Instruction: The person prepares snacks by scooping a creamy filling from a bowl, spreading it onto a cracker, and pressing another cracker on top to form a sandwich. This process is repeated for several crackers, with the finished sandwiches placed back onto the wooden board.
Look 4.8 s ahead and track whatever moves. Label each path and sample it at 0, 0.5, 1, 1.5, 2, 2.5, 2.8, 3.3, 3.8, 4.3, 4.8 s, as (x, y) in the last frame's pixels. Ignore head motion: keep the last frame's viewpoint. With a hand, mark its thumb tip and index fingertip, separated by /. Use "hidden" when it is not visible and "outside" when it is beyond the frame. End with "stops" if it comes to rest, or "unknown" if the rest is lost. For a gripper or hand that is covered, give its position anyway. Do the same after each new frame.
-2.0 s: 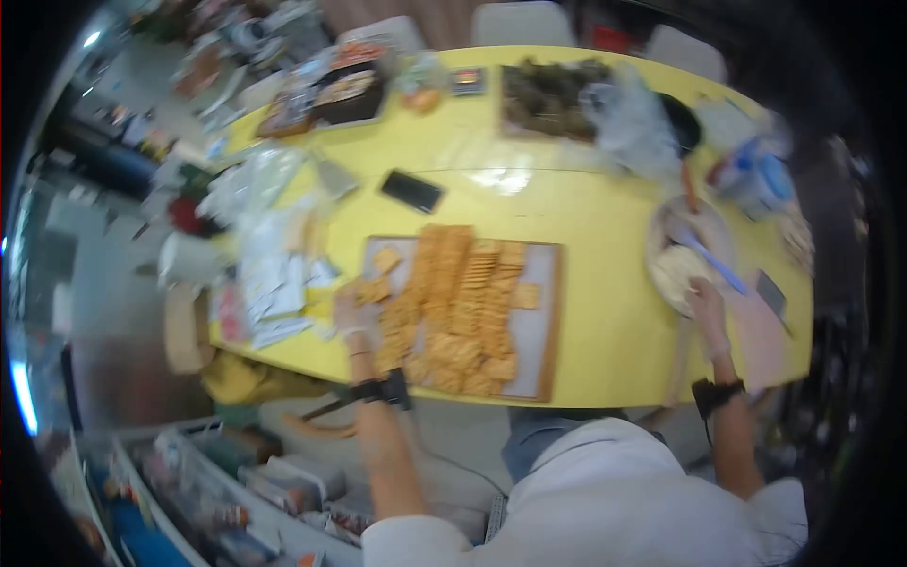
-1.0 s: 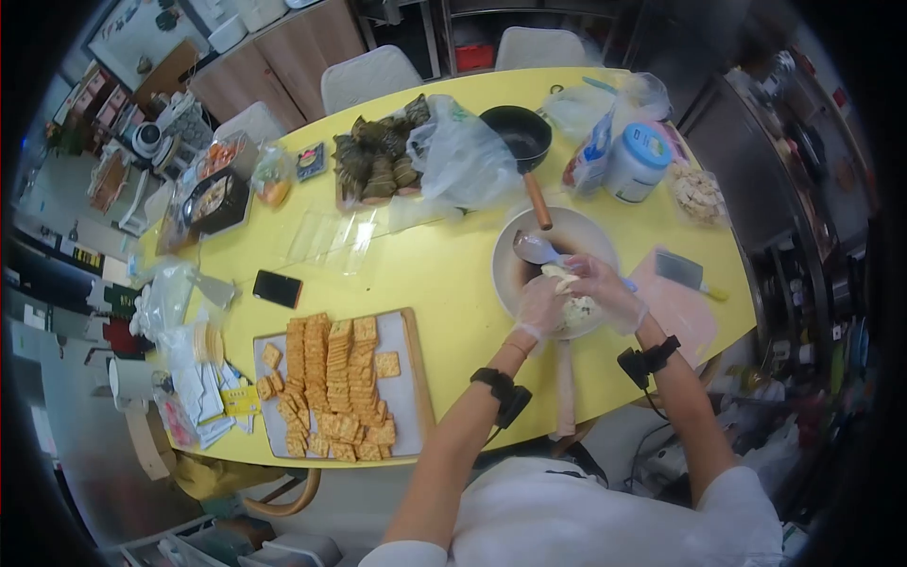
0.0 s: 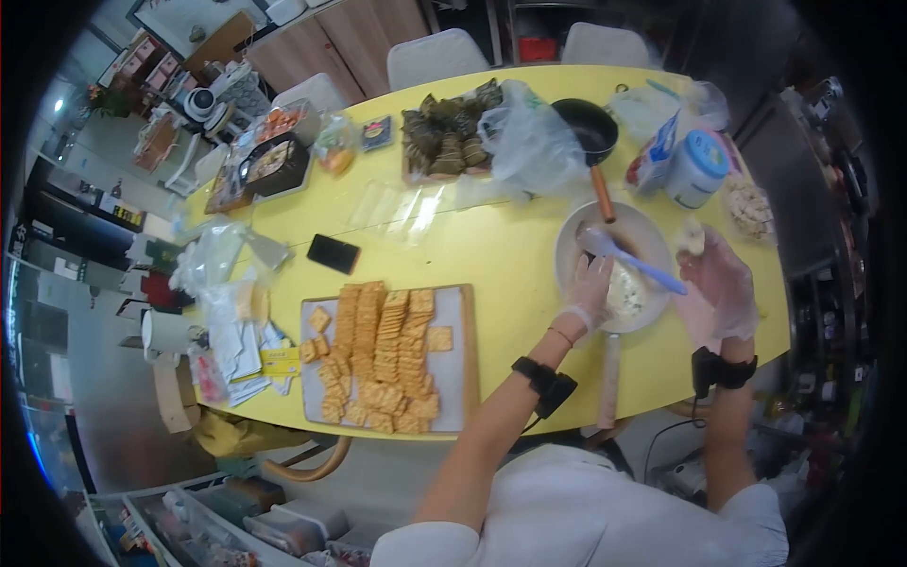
square cracker: (441, 339) (471, 338) (515, 336) (526, 339) (524, 348) (533, 335) (552, 317) (567, 295) (562, 295) (555, 308) (551, 323)
left hand: (602, 301)/(603, 256) (447, 342)/(443, 323) (509, 339)/(506, 312) (516, 346)/(514, 325) (517, 345)/(515, 329) (519, 318)/(528, 315) (545, 294)/(553, 293) (549, 279)/(561, 273) (546, 294)/(557, 278) (562, 320)/(557, 289) (536, 314)/(549, 301)
right hand: (708, 256)/(691, 239) (598, 309)/(588, 292) (535, 350)/(528, 332) (538, 350)/(546, 323) (531, 356)/(529, 336) (591, 275)/(590, 270) (604, 263)/(603, 261) (689, 188)/(685, 179) (569, 303)/(574, 275) (567, 311)/(566, 294) (563, 320)/(559, 304)

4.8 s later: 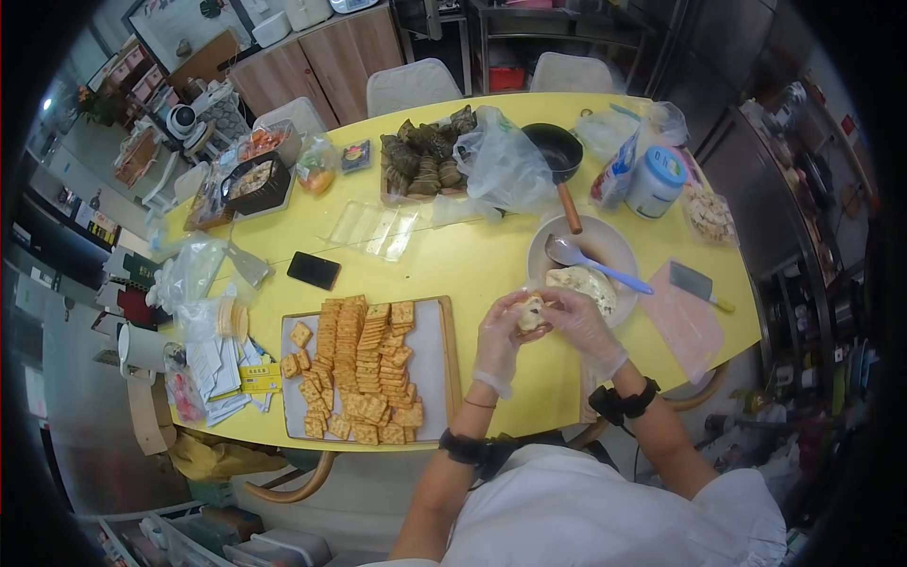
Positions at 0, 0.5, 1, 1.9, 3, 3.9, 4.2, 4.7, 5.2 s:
square cracker: (530, 318) (529, 328) (410, 378) (400, 366) hidden hidden hidden hidden hidden
square cracker: hidden hidden hidden (416, 354) (288, 405) (295, 396) stops
square cracker: hidden hidden hidden (354, 294) (373, 284) (437, 374) stops
left hand: (517, 307)/(527, 295) (512, 310)/(524, 302) (409, 371)/(401, 361) (384, 366)/(387, 350) (288, 400)/(282, 396) (366, 377)/(349, 365) (506, 328)/(500, 314) (597, 284)/(591, 261) (589, 288)/(591, 292)
right hand: (542, 311)/(537, 299) (529, 308)/(532, 308) (434, 326)/(430, 309) (414, 377)/(412, 335) (368, 291)/(367, 276) (459, 360)/(454, 347) (565, 281)/(566, 271) (597, 272)/(593, 262) (592, 285)/(587, 280)

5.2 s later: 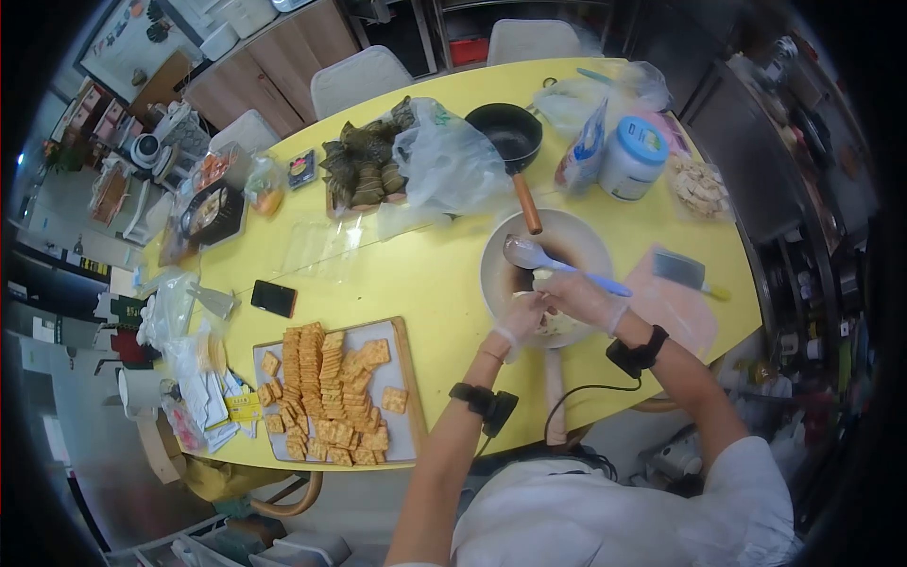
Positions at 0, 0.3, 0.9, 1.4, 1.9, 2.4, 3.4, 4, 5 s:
square cracker: (395, 400) (395, 400) (412, 386) (430, 371) (444, 392) (445, 395) (448, 401) (434, 415) (446, 389)
mass of creamy white filling: (556, 315) (558, 303) (545, 300) stops
left hand: (549, 302)/(553, 304) (545, 301)/(548, 292) (403, 395)/(387, 385) (420, 390)/(425, 375) (443, 411)/(444, 388) (443, 409)/(441, 390) (453, 418)/(442, 377) (417, 409)/(428, 391) (421, 390)/(436, 371)
right hand: (549, 303)/(542, 297) (590, 294)/(577, 294) (564, 326)/(549, 319) (445, 405)/(439, 393) (456, 400)/(456, 381) (452, 411)/(456, 379) (448, 404)/(454, 392) (433, 417)/(438, 400) (559, 290)/(561, 286)

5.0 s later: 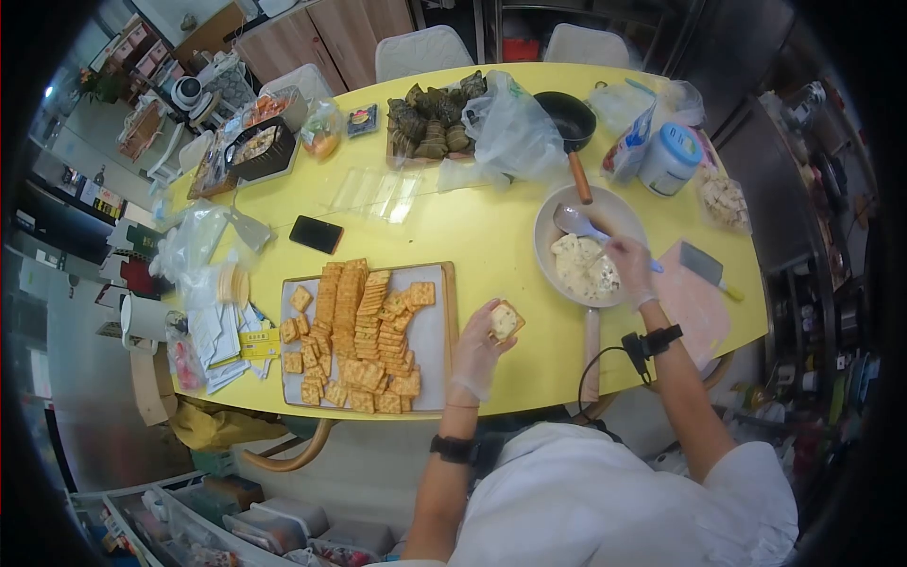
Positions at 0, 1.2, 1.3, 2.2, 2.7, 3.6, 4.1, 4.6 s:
square cracker: (505, 322) (420, 369) (402, 375) hidden hidden hidden hidden hidden
square cracker: (422, 293) (422, 293) (414, 296) (473, 336) (469, 337) (285, 387) (295, 376) (296, 378)
square cracker: hidden hidden hidden hidden hidden (377, 311) (384, 305) (409, 341)
left hand: (485, 315)/(498, 302) (411, 365)/(412, 349) (394, 371)/(393, 354) (456, 339)/(456, 315) (467, 348)/(466, 329) (277, 386)/(276, 385) (289, 376)/(278, 376) (336, 359)/(308, 348)
right hand: (609, 249)/(610, 247) (426, 305)/(425, 291) (417, 303)/(414, 288) (467, 359)/(465, 322) (484, 351)/(489, 333) (403, 349)/(408, 334) (407, 307)/(397, 294) (416, 329)/(421, 315)

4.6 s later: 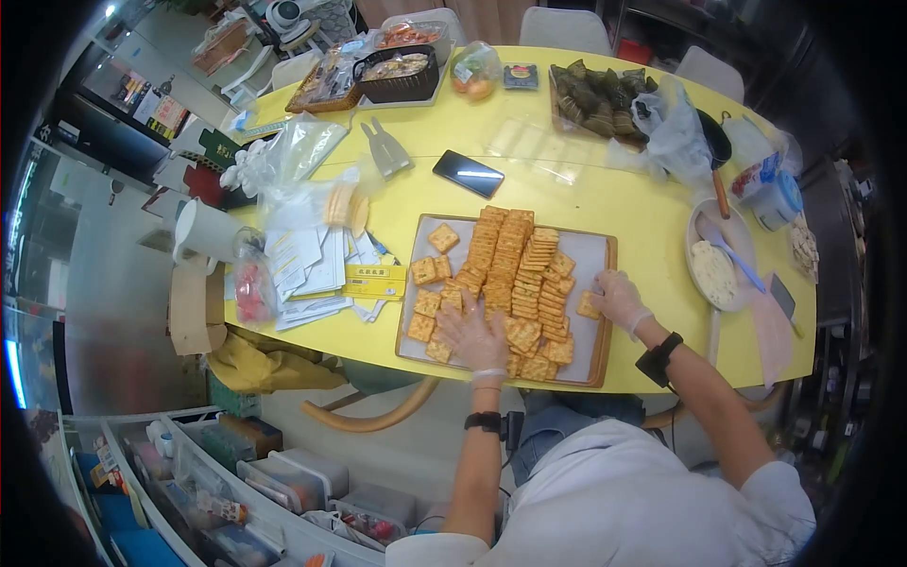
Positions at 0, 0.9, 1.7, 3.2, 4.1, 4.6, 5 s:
mass of creamy white filling: (713, 274) (713, 274) (713, 274) (724, 281) (732, 282) (724, 280) (713, 273)
left hand: (498, 312)/(466, 294) (517, 266)/(500, 240) (557, 350)/(543, 315) (726, 262)/(723, 246) (739, 263)/(736, 256) (726, 269)/(727, 251) (622, 322)/(610, 301)
right hand: (593, 295)/(597, 282) (530, 253)/(532, 231) (593, 257)/(594, 253) (739, 243)/(733, 241) (747, 264)/(748, 265) (813, 236)/(807, 232) (739, 286)/(728, 284)

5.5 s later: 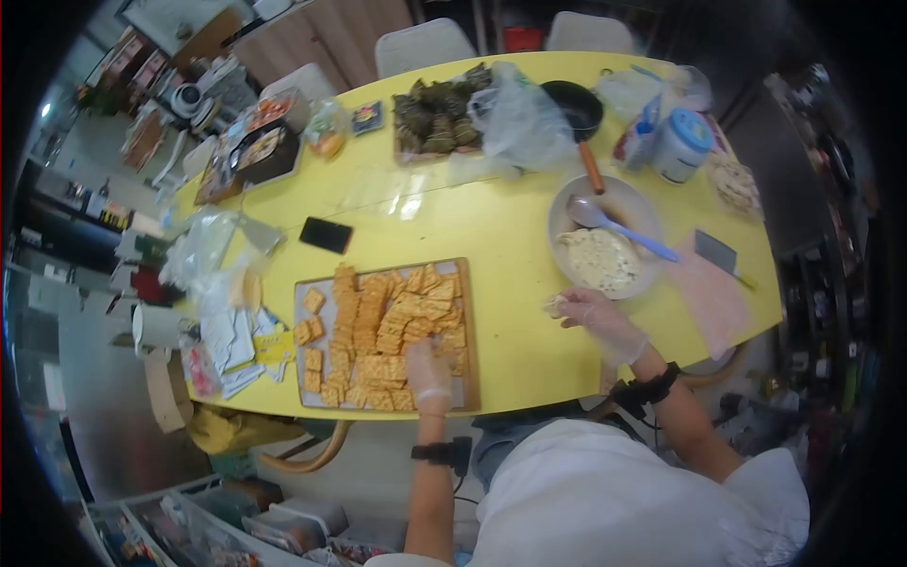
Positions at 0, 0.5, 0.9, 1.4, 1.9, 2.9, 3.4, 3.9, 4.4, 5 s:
square cracker: hidden (548, 319) (545, 337) (538, 330) (539, 323) (426, 401) (402, 399) (436, 380) hidden hidden
square cracker: (456, 361) (456, 361) (456, 361) (456, 361) (456, 361) (456, 361) (442, 350) (436, 363) (327, 394) hidden
left hand: (450, 354)/(435, 346) (534, 316)/(539, 303) (535, 317)/(535, 315) (525, 314)/(531, 300) (544, 331)/(536, 298) (421, 396)/(416, 387) (374, 398)/(392, 384) (431, 374)/(423, 357) (325, 395)/(316, 388) (297, 376)/(283, 376)
right hand: (562, 305)/(553, 306) (561, 324)/(566, 309) (550, 321)/(559, 306) (546, 326)/(551, 311) (548, 321)/(552, 308) (466, 366)/(459, 349) (447, 363)/(449, 357) (446, 367)/(452, 353) (457, 368)/(461, 354) (434, 319)/(426, 289)

